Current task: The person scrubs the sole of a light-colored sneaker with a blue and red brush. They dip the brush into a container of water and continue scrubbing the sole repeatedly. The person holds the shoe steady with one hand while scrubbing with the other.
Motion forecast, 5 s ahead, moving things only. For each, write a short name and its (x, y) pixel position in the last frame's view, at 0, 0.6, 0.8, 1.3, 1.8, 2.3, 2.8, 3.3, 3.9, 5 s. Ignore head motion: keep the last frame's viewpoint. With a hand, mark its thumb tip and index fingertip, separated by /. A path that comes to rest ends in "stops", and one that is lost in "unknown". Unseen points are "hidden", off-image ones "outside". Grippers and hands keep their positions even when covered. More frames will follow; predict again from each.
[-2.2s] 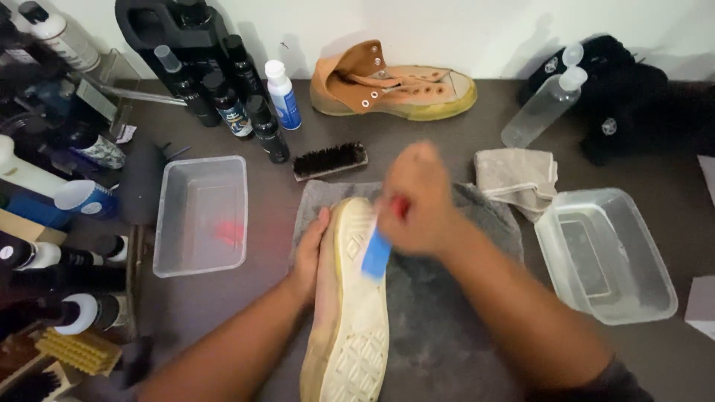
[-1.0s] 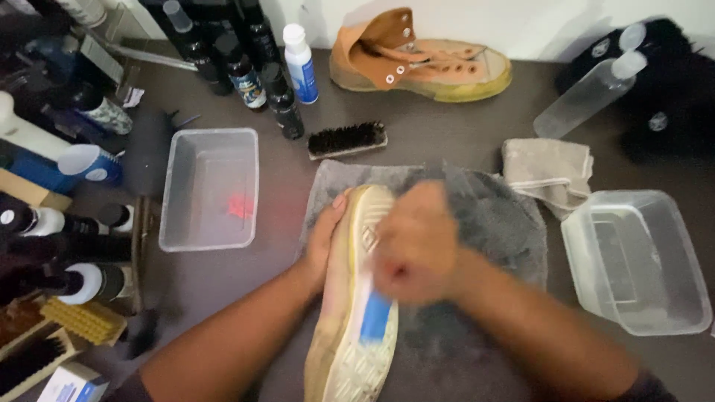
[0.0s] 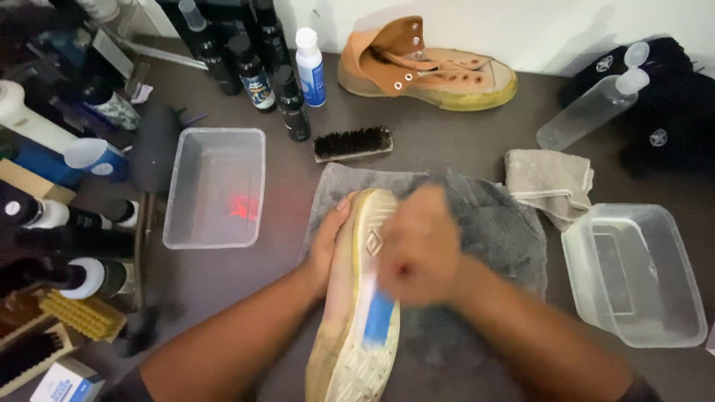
blue and red scrub brush: (382, 306) (376, 312) (414, 222) (382, 304) (419, 235) (393, 309) (414, 238) (388, 306) (374, 308) (394, 251)
left hand: (346, 190)/(376, 200) (344, 193)/(377, 203) (349, 194)/(385, 204) (344, 198)/(377, 206) (338, 202)/(382, 203) (336, 203)/(379, 198) (338, 202)/(378, 204) (339, 200)/(377, 205) (347, 199)/(380, 207) (355, 198)/(381, 214)
right hand: (380, 246)/(396, 262) (379, 247)/(401, 262) (418, 185)/(431, 210) (388, 235)/(408, 253) (418, 199)/(433, 222) (397, 248)/(415, 262) (420, 201)/(426, 220) (397, 239)/(404, 255) (382, 239)/(398, 254) (395, 192)/(413, 213)

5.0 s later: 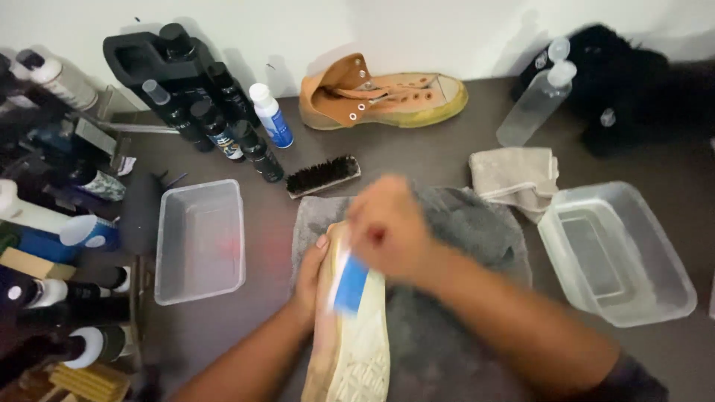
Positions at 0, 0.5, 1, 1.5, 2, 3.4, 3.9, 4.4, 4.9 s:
blue and red scrub brush: (354, 276) (352, 252) (352, 277) (354, 266) (355, 289) (365, 267) (345, 304) (353, 292) (350, 284)
left hand: (326, 229)/(354, 240) (326, 237)/(343, 252) (322, 230)/(349, 236) (319, 230)/(350, 241) (313, 232)/(349, 235) (307, 238)/(349, 232) (310, 236)/(351, 229) (313, 239)/(344, 232) (312, 237)/(342, 233)
right hand: (345, 221)/(367, 237) (350, 208)/(371, 234) (346, 227)/(366, 244) (353, 225)/(368, 248) (350, 239)/(367, 254) (363, 228)/(378, 244) (347, 257)/(367, 272) (357, 240)/(364, 254) (352, 245)/(365, 261)

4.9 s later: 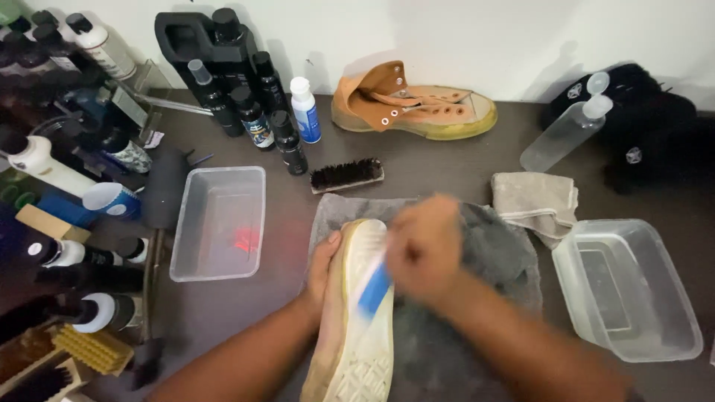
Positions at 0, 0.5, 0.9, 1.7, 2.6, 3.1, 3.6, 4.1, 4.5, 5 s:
blue and red scrub brush: (379, 280) (378, 291) (381, 274) (397, 256) (394, 311) (403, 274) (381, 353) (406, 257) (401, 264) (358, 355)
right hand: (385, 242)/(395, 259) (378, 243)/(402, 262) (383, 229)/(398, 250) (400, 217)/(411, 242) (390, 259)/(408, 275) (408, 234)/(415, 250) (385, 293)/(393, 301) (398, 232)/(420, 250) (401, 229)/(417, 252) (358, 301)/(378, 304)

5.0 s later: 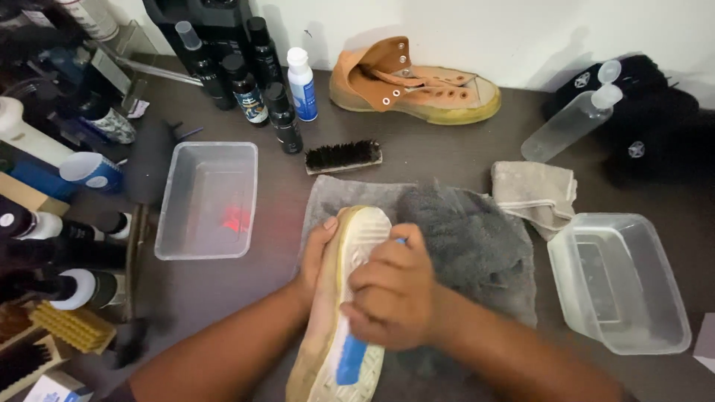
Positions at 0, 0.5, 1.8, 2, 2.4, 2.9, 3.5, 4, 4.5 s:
tan sneaker with cream sole: (334, 313) (349, 318) (338, 319) (347, 316) (345, 316) (343, 314) (343, 313) (345, 312) (351, 313)
blue and red scrub brush: (354, 347) (389, 267) (355, 345) (382, 271) (372, 291) (367, 327) (373, 312) (378, 315) (408, 232)
left hand: (337, 219)/(357, 218) (340, 209)/(373, 221) (339, 205)/(370, 224) (341, 208)/(375, 221) (335, 212)/(368, 218) (332, 213)/(363, 220) (329, 212)/(366, 216) (334, 222)/(350, 232) (342, 213)/(376, 225)
right hand: (356, 292)/(376, 296) (386, 237)/(410, 254) (352, 290)/(374, 297) (384, 235)/(396, 251) (377, 255)/(391, 266) (364, 275)/(385, 283) (369, 271)/(389, 279) (376, 265)/(388, 270) (402, 199)/(416, 219)

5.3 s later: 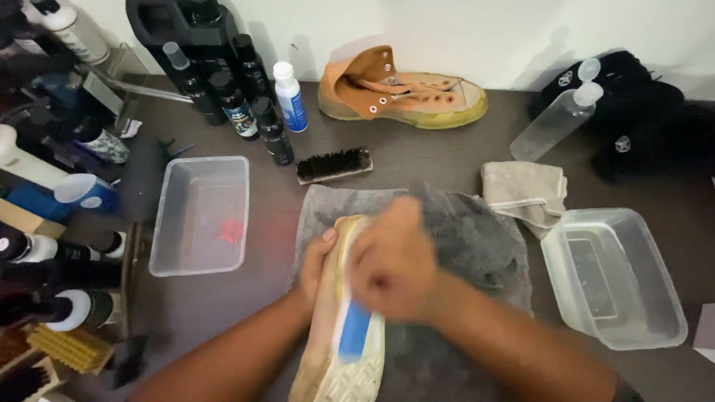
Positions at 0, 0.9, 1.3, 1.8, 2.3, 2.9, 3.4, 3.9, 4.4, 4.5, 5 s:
blue and red scrub brush: (356, 320) (394, 228) (376, 246) (353, 307) (388, 225) (377, 265) (379, 258) (365, 307) (394, 241) (349, 317) (383, 272)
left hand: (333, 226)/(353, 240) (339, 217)/(368, 231) (340, 218)/(363, 238) (338, 225)/(360, 246) (344, 226)/(362, 244) (334, 227)/(357, 240) (333, 235)/(361, 238) (329, 235)/(363, 235) (332, 235)/(350, 244) (326, 231)/(343, 245) (326, 218)/(360, 230)
right hand: (351, 259)/(375, 270) (382, 191)/(398, 214) (373, 200)/(392, 225) (350, 241)/(365, 261) (382, 193)/(395, 218) (369, 212)/(393, 237) (383, 218)/(391, 236) (365, 252)/(374, 263) (387, 204)/(413, 229) (349, 255)/(380, 270) (381, 231)/(397, 250)

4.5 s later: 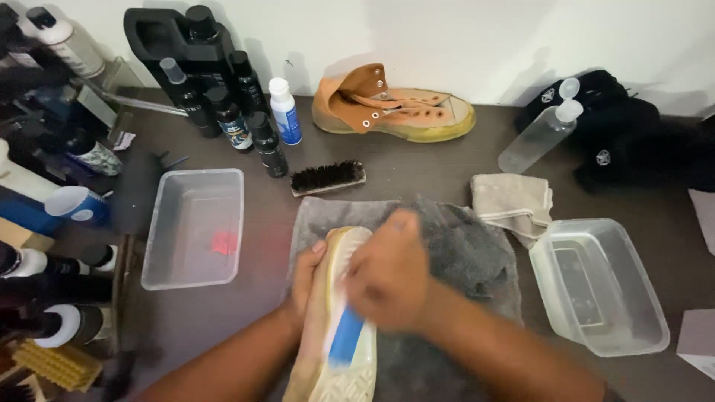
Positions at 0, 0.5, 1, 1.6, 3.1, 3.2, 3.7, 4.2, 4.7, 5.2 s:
tan sneaker with cream sole: (333, 328) (340, 328) (337, 329) (340, 328) (342, 328) (347, 331) (349, 327) (344, 331) (351, 325) (333, 331)
blue and red scrub brush: (349, 327) (382, 283) (364, 322) (394, 266) (364, 309) (370, 315) (391, 243) (356, 314) (392, 219) (351, 337)
left hand: (324, 243)/(342, 257) (324, 230)/(358, 242) (321, 235)/(356, 245) (327, 244)/(348, 244) (335, 246)/(358, 255) (338, 249)/(360, 251) (340, 247)/(363, 247) (339, 238)/(362, 255) (344, 237)/(370, 260) (334, 242)/(349, 250)
right hand: (348, 266)/(378, 281) (379, 243)/(395, 261) (361, 274)/(381, 288) (389, 237)/(401, 249) (364, 258)/(377, 271) (370, 249)/(377, 266) (386, 205)/(398, 228) (353, 253)/(372, 267) (384, 190)/(400, 219) (345, 288)/(346, 293)

